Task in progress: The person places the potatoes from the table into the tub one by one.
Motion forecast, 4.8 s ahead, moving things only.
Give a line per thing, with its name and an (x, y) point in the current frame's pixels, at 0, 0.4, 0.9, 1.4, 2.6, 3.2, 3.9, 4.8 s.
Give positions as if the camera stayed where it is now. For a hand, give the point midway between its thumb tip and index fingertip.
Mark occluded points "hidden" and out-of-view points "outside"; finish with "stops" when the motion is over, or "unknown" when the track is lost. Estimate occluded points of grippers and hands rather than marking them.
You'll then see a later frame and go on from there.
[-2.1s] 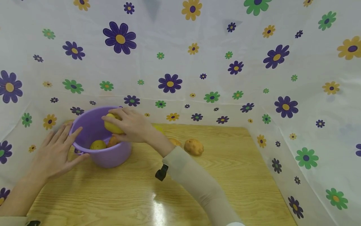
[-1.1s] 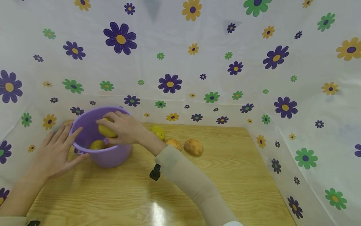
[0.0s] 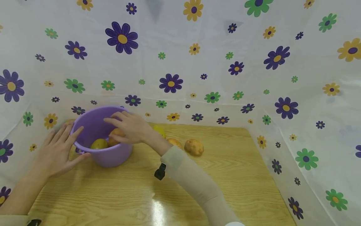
right hand: (112, 128) (114, 130) (117, 133) (123, 136) (141, 143) (150, 144) (158, 144) (163, 145)

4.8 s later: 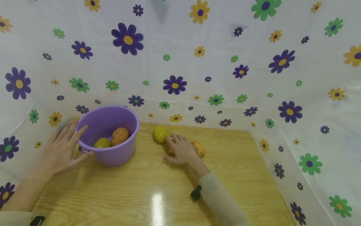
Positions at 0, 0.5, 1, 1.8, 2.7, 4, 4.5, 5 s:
orange-brown spotted potato: (172, 148) (173, 148) (174, 149) (174, 148) (169, 147) (163, 143) (160, 140) (157, 136)
right hand: (166, 146) (168, 145) (169, 145) (170, 145) (166, 145) (160, 141) (157, 137) (155, 133)

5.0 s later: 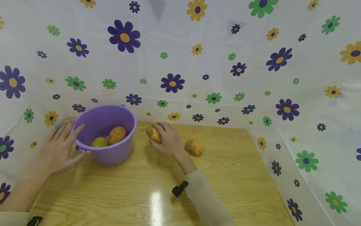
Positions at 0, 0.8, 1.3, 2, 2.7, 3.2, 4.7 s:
orange-brown spotted potato: (155, 134) (150, 129) (147, 127) (137, 122) (129, 122) (123, 122) (113, 128)
right hand: (153, 132) (149, 127) (146, 125) (136, 120) (127, 121) (122, 123) (112, 128)

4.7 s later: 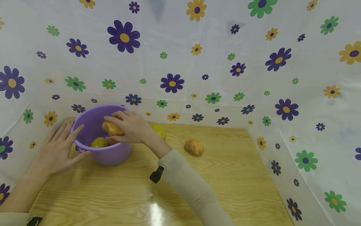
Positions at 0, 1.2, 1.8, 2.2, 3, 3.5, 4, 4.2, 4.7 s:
orange-brown spotted potato: (113, 128) (120, 133) stops
right hand: (112, 128) (115, 129) (124, 130) (132, 129) (147, 130) (151, 131) (153, 132) stops

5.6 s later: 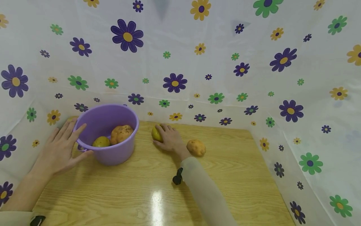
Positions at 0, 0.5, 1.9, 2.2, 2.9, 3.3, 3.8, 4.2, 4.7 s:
yellow-green potato: (158, 133) (157, 134) (157, 135) (157, 133) (156, 131) (155, 129) (153, 127) (150, 125) (147, 120)
right hand: (156, 132) (156, 133) (158, 135) (158, 133) (156, 131) (155, 129) (152, 126) (150, 124) (147, 119)

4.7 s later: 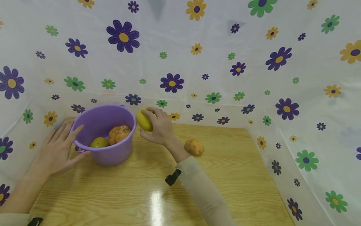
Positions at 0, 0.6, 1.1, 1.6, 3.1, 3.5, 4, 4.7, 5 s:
yellow-green potato: (144, 120) (134, 119) (125, 122) (118, 123) (103, 143) stops
right hand: (144, 120) (134, 119) (126, 122) (118, 124) (113, 127) (115, 128) (119, 131) (126, 134) (133, 136)

